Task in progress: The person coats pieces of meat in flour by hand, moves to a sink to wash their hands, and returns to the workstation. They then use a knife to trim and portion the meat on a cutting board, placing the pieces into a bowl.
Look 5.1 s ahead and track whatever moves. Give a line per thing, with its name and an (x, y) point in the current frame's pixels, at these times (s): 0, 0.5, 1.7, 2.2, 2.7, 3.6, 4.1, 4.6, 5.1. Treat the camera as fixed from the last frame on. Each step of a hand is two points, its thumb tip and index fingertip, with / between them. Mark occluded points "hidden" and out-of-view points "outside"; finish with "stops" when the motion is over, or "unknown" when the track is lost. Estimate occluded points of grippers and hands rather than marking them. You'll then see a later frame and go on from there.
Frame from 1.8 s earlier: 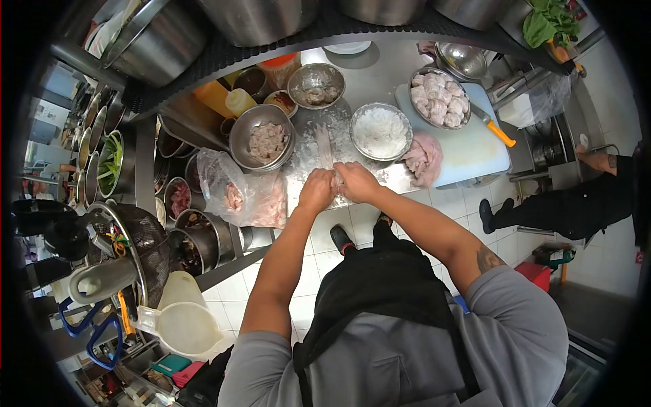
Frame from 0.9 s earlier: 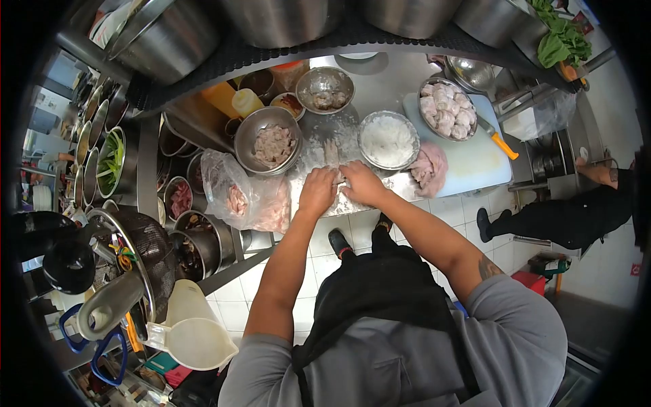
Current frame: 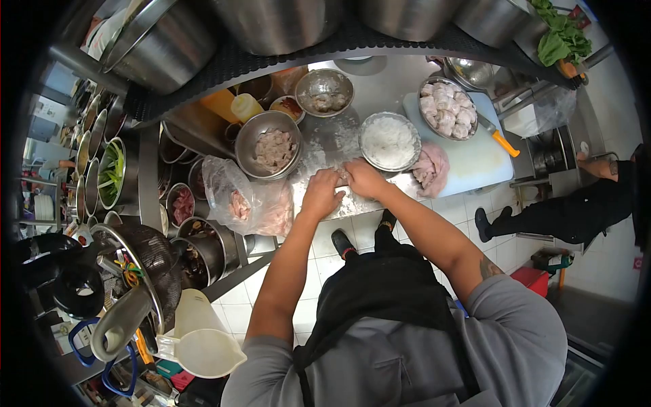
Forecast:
flour-coated meat roll: (342, 177) (344, 170) (327, 191) (326, 190) (324, 193) (332, 192) (335, 188) (336, 190) (350, 191)
left hand: (341, 193)/(337, 174) (342, 176)/(338, 159) (312, 186)/(320, 176) (310, 183)/(328, 176) (304, 188)/(316, 177) (316, 191)/(332, 181) (315, 186)/(331, 180) (321, 195)/(329, 185) (338, 189)/(338, 181)
right hand: (349, 180)/(345, 167) (350, 176)/(348, 161) (341, 196)/(331, 181) (333, 197)/(321, 180) (334, 213)/(321, 181) (340, 208)/(331, 176) (348, 199)/(333, 169) (349, 199)/(333, 174) (358, 207)/(347, 179)

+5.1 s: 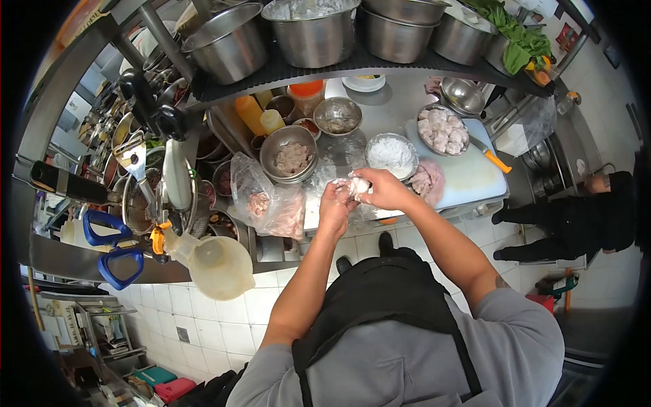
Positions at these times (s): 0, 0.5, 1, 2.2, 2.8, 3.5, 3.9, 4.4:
flour-coated meat roll: (357, 186) (382, 156) (381, 159) (380, 161) (386, 150) (388, 141) (391, 143) (397, 142)
left hand: (346, 185)/(347, 180) (316, 213)/(317, 210) (301, 244)/(302, 243) (294, 243)/(296, 240) (336, 193)/(337, 190) (375, 140)/(385, 134) (378, 140)/(385, 134) (389, 142)/(391, 138)
right hand: (363, 198)/(355, 174) (390, 163)/(383, 150) (392, 169)/(382, 159) (392, 168)/(380, 156) (386, 160)/(382, 154) (396, 151)/(388, 126) (398, 152)/(389, 129) (405, 151)/(392, 130)

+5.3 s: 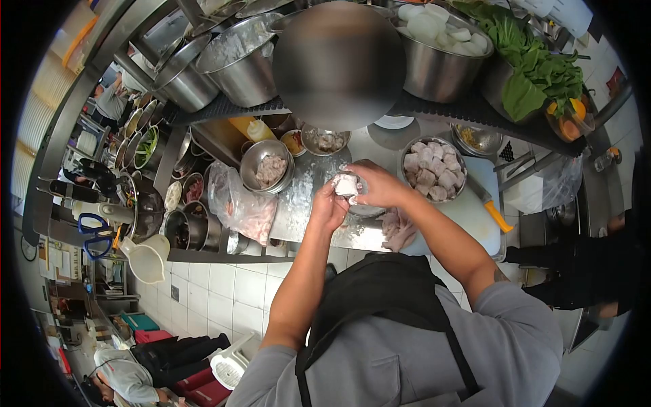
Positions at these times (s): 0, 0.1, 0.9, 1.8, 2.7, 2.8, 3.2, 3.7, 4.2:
flour-coated meat roll: (347, 186) (348, 185) (352, 188) (436, 162) (448, 156) (440, 155) hidden hidden hidden
left hand: (335, 178)/(347, 172) (335, 179)/(348, 174) (342, 185)/(351, 177) (347, 186)/(348, 183) (297, 204)/(301, 199) (298, 196)/(300, 191) (309, 189)/(302, 182) (316, 206)/(318, 211) (478, 310)/(477, 312)
right hand: (358, 196)/(348, 170) (357, 197)/(346, 171) (358, 201)/(349, 175) (435, 170)/(437, 155) (452, 149)/(454, 135) (440, 157)/(440, 143) (323, 210)/(317, 197) (438, 297)/(439, 281) (415, 402)/(414, 400)

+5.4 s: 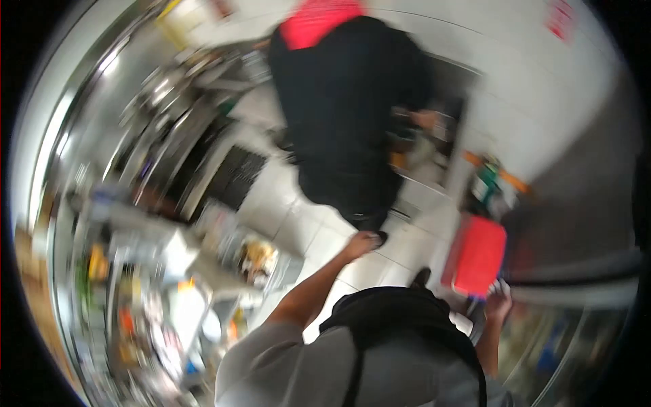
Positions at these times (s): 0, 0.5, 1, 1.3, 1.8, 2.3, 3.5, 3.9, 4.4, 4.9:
left hand: (374, 244)/(373, 242) (433, 174)/(436, 176) (435, 136)/(437, 141) (428, 100)/(428, 105) (369, 70)/(370, 78) (372, 68)/(370, 77) (371, 59)/(369, 63) (373, 60)/(370, 64) (393, 130)/(390, 134) (413, 205)/(412, 211)
right hand: (506, 285)/(502, 281) (478, 97)/(468, 94) (398, 59)/(394, 61) (380, 83)/(379, 86) (364, 81)/(360, 83) (368, 72)/(367, 74) (367, 75)/(365, 78) (366, 79)/(368, 81) (365, 81)/(361, 85) (353, 67)/(350, 77)

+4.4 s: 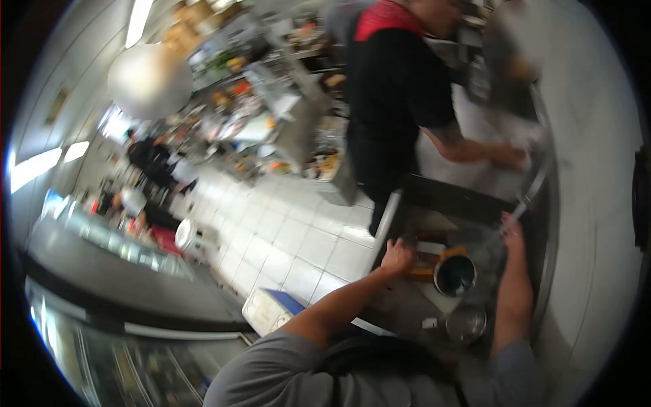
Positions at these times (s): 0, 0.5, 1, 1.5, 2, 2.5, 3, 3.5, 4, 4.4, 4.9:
left hand: (412, 258)/(409, 256) (315, 277)/(312, 276) (265, 276)/(263, 278) (205, 221)/(205, 225) (162, 138)/(160, 138) (214, 168)/(213, 170) (236, 101)/(237, 100) (246, 104)/(247, 103) (240, 103)/(242, 101) (240, 102)/(242, 98) (229, 99)/(231, 98)
right hand: (509, 214)/(505, 210) (521, 191)/(510, 192) (501, 254)/(503, 258) (357, 263)/(357, 261) (254, 160)/(255, 158) (275, 155)/(279, 154) (257, 125)/(258, 125) (251, 147)/(251, 147) (250, 136)/(251, 136) (253, 120)/(255, 119) (263, 121)/(267, 118)

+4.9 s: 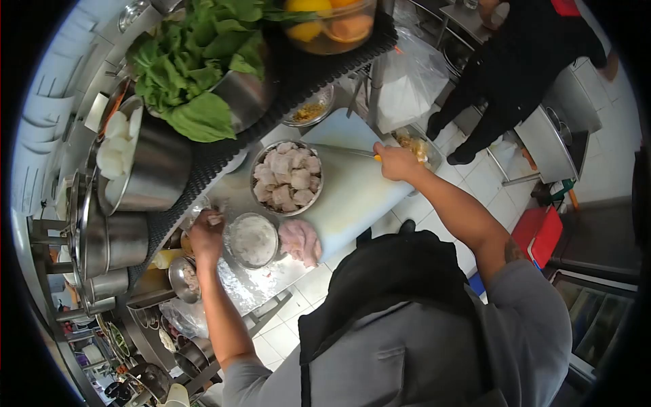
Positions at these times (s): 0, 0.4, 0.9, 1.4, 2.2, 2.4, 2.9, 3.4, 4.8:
knife with orange handle: (366, 154) (424, 161) (426, 169) (426, 169) (443, 171) (459, 156) (469, 154) (471, 155) (464, 160)
small raw shrimp: (215, 218) (393, 179) (395, 176) (393, 177) (388, 181) (400, 177) (429, 150) (418, 146) (424, 162)
left hand: (222, 220)/(217, 214) (395, 186)/(391, 180) (401, 176)/(395, 179) (401, 176)/(393, 181) (395, 182)/(389, 179) (405, 177)/(395, 170) (432, 156)/(423, 143) (422, 154)/(412, 139) (428, 164)/(422, 152)
right hand: (386, 163)/(382, 152) (442, 174)/(444, 170) (454, 174)/(454, 170) (458, 171)/(455, 169) (476, 176)/(472, 172) (484, 171)/(484, 168) (490, 169)/(492, 166) (494, 169)/(496, 165) (508, 169)/(507, 164)

